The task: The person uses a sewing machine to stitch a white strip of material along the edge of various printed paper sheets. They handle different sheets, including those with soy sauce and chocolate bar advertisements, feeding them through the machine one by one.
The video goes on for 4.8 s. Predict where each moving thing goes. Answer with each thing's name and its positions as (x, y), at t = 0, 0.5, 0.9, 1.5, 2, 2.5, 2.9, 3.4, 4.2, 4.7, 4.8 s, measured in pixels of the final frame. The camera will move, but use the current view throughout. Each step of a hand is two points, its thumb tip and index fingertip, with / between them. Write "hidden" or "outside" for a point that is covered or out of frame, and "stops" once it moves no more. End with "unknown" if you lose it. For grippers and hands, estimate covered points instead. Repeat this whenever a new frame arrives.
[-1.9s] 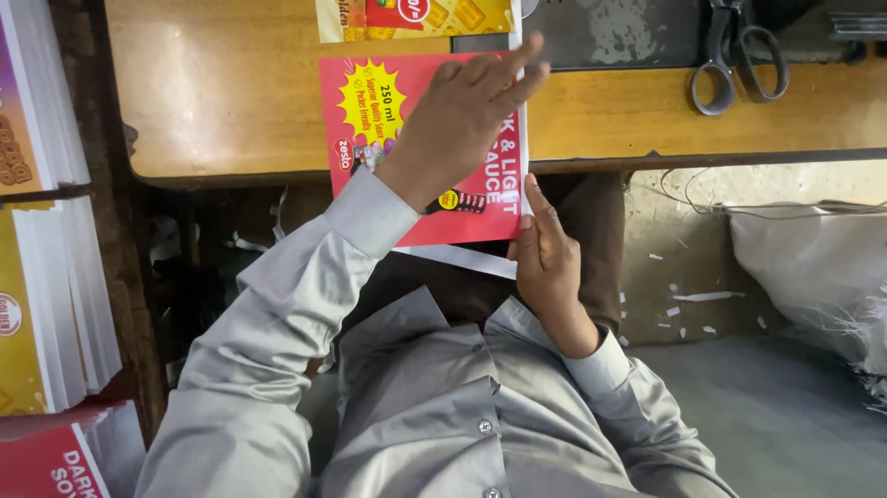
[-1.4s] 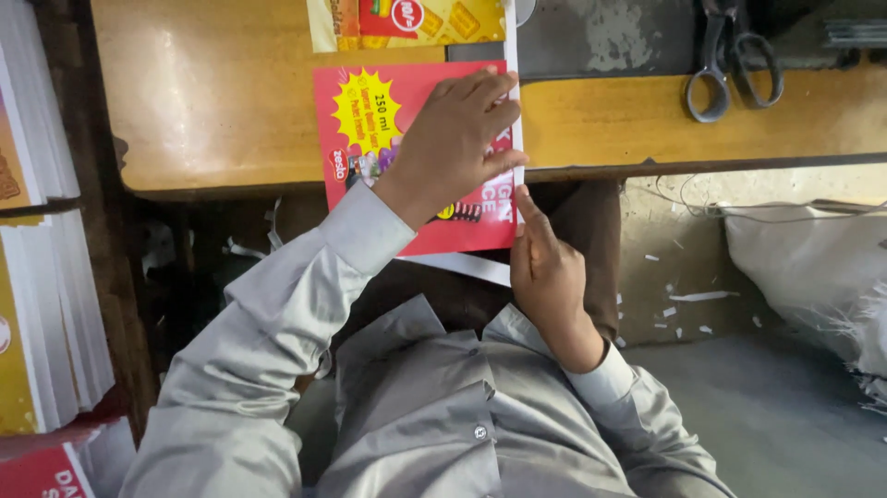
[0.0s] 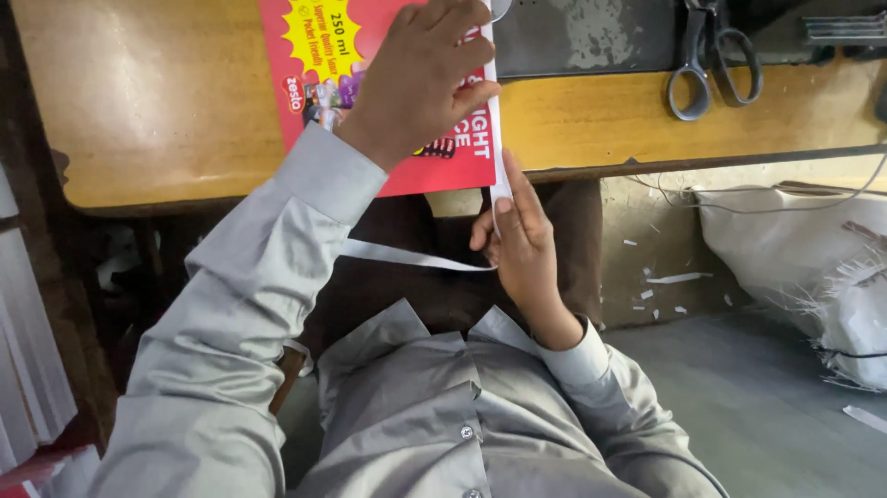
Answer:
red soy sauce advertisement sheet: (380, 89) (379, 85) (381, 91) (378, 39) outside outside outside outside outside outside outside
long white fabric strip: (500, 180) (496, 161) (496, 162) (495, 153) (492, 107) (493, 71) (494, 82) (503, 136) (506, 151) (504, 157) (499, 150)
left hand: (496, 87)/(476, 62) (497, 113)/(482, 70) (498, 165)/(487, 131) (485, 136)/(478, 127) (469, 86)/(483, 85) (472, 62)/(491, 47) (472, 71)/(499, 53) (504, 87)/(501, 52) (513, 89)/(504, 52) (503, 95)/(496, 57) (501, 95)/(493, 59)
right hand: (503, 199)/(508, 153) (506, 225)/(502, 179) (510, 226)/(500, 181) (508, 185)/(496, 139) (502, 128)/(492, 86) (495, 100)/(490, 68) (500, 107)/(495, 72) (513, 218)/(514, 157) (510, 220)/(513, 166) (511, 230)/(512, 175) (510, 232)/(511, 179)

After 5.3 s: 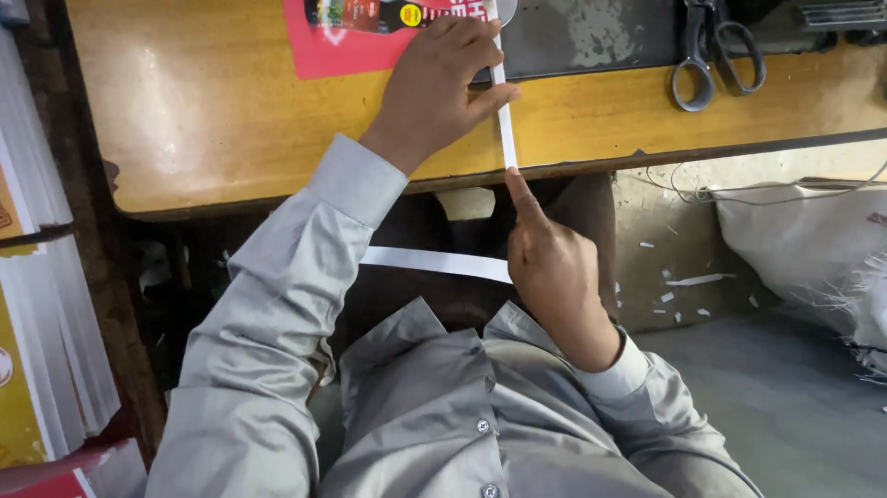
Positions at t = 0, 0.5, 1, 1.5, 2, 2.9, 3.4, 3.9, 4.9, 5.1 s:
red soy sauce advertisement sheet: (385, 19) (383, 25) (378, 32) (373, 48) outside stops
long white fabric strip: (507, 138) (509, 140) (513, 143) (507, 146) (508, 147) (506, 120) (505, 149) (506, 137) (505, 129) (512, 128)
left hand: (518, 92)/(494, 70) (496, 82)/(496, 78) (492, 75)/(494, 75) (509, 89)/(483, 90) (516, 155)/(501, 127) (506, 86)/(485, 65) (510, 129)/(497, 111) (511, 143)/(500, 125) (497, 82)/(489, 81) (491, 66)/(513, 51)
right hand: (531, 228)/(515, 173) (534, 228)/(515, 173) (529, 224)/(525, 171) (521, 228)/(514, 175) (520, 227)/(517, 179) (514, 178)/(510, 130) (516, 209)/(514, 160) (518, 207)/(514, 162) (517, 157)/(508, 117) (525, 159)/(518, 118)

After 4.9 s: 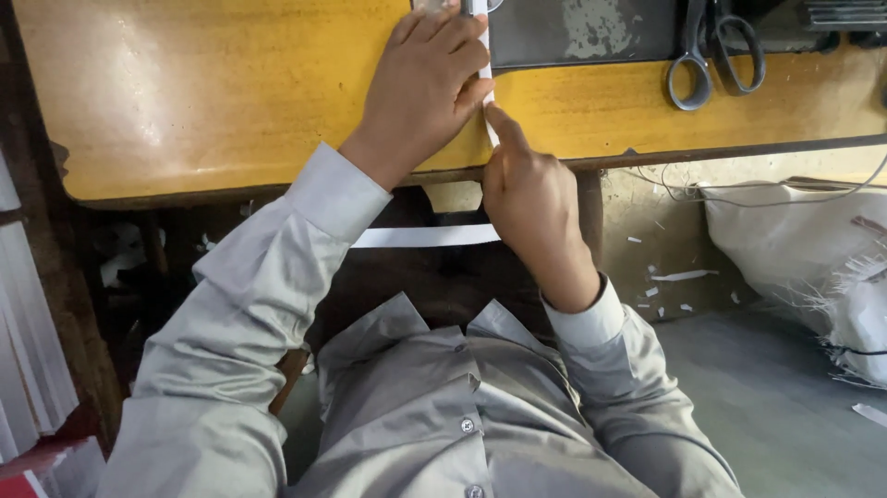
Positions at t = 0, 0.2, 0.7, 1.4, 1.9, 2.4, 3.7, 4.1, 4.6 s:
long white fabric strip: (491, 122) (498, 121) (492, 127) (495, 144) (493, 124) (492, 113) (461, 86) (457, 105) (464, 114)
large metal scissors: (710, 29) (710, 29) (710, 29) (710, 29) (710, 29) (710, 29) outside (720, 30) (691, 43)
left hand: (482, 70)/(475, 68) (477, 52)/(501, 36) (466, 55)/(481, 48) (505, 162)/(494, 116) (501, 126)/(492, 79) (501, 91)/(489, 49) outside outside outside
right hand: (502, 152)/(494, 109) (510, 155)/(504, 110) (500, 177)/(498, 127) (501, 224)/(503, 180) (503, 204)/(501, 153) (505, 179)/(500, 126) (696, 57)/(720, 43) (709, 67)/(703, 72) (652, 93)/(688, 79)

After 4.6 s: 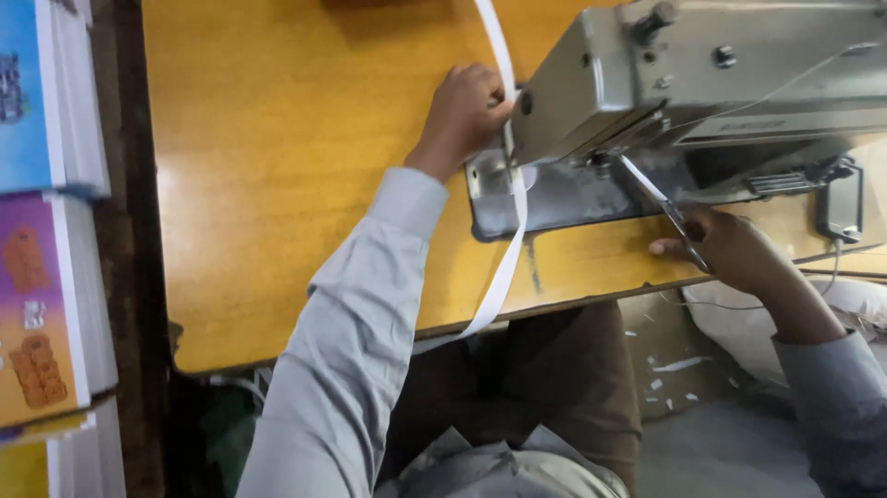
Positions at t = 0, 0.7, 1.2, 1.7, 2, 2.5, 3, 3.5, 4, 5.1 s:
long white fabric strip: (507, 270) (517, 261) (508, 253) (498, 268) (498, 268) (498, 268) (551, 301) (532, 279) stops
large metal scissors: (672, 214) (638, 179) (621, 174) (665, 187) (674, 197) (689, 200) stops
left hand: (512, 99)/(491, 107) (520, 112)/(496, 108) (513, 89)/(497, 102) (415, 43)/(392, 44) (441, 115)/(423, 114) (424, 375)/(382, 357) (586, 465)/(590, 460) (549, 267)/(546, 223) (542, 267)/(532, 228) (547, 294)/(534, 261)
right hand: (650, 247)/(673, 234) (604, 198)/(641, 167) (593, 181)/(609, 142) (654, 219)/(667, 204) (680, 257)/(689, 226) (637, 351)/(634, 321) (564, 332)/(555, 288) (548, 331)/(552, 290) (547, 333)/(544, 293) (554, 349)/(549, 312)

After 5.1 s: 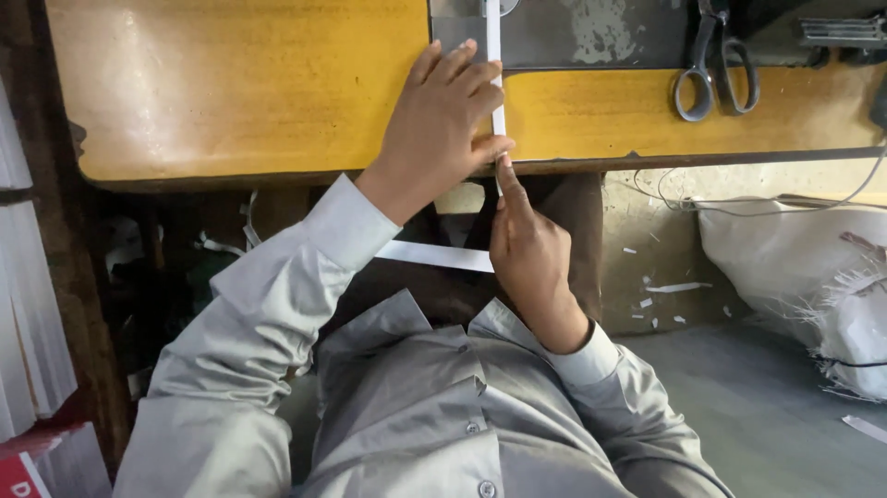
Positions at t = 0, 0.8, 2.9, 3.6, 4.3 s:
long white fabric strip: (499, 125) (503, 131) (508, 116) (509, 152) (505, 156)
left hand: (509, 142)/(498, 96) (509, 98)/(495, 59) outside (498, 209)/(494, 189) (502, 141)/(500, 101)
right hand: (507, 206)/(506, 160) (512, 193)/(510, 150) (508, 201)/(517, 161) (514, 206)/(517, 162) (507, 224)/(507, 178)

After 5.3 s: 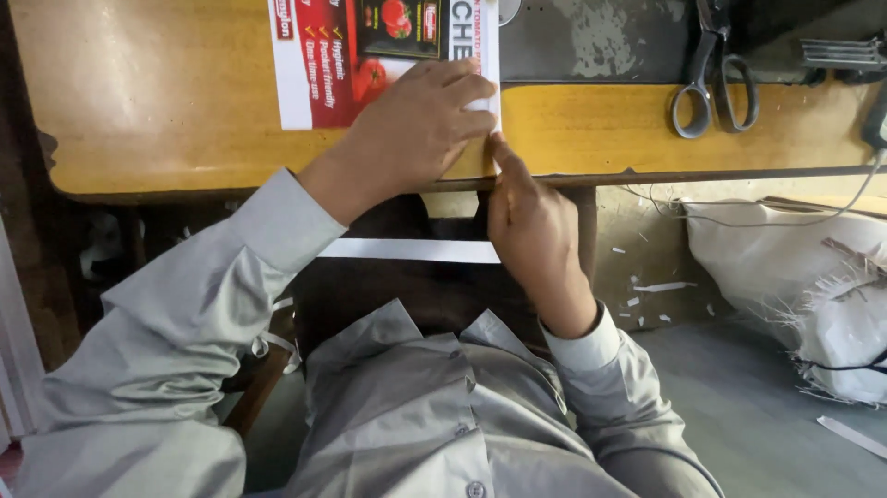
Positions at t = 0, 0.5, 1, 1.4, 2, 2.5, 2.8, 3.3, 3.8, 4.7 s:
long white fabric strip: (496, 131) (495, 105) (496, 92) (497, 145) (492, 142) (494, 151) (496, 140) (500, 123) (506, 139) (494, 118)
red and white sachet advertisement sheet: (385, 36) (379, 4) (376, 4) (368, 20) (369, 34) (380, 29) (380, 12) outside outside outside
left hand: (468, 134)/(483, 132) (466, 71)/(479, 74) (466, 52)/(475, 59) (473, 71)/(496, 66) (507, 111)/(475, 81) (503, 146)/(488, 103) (502, 128)/(490, 81) (510, 93)/(500, 42) (514, 138)/(503, 103) outside
right hand: (506, 185)/(498, 140) (505, 124)/(496, 82) (509, 107)/(495, 75) (504, 193)/(510, 148) (502, 214)/(497, 166) (500, 228)/(500, 180) (505, 218)/(501, 164) (500, 195)/(504, 147) (506, 230)/(513, 181) (503, 230)/(499, 186)

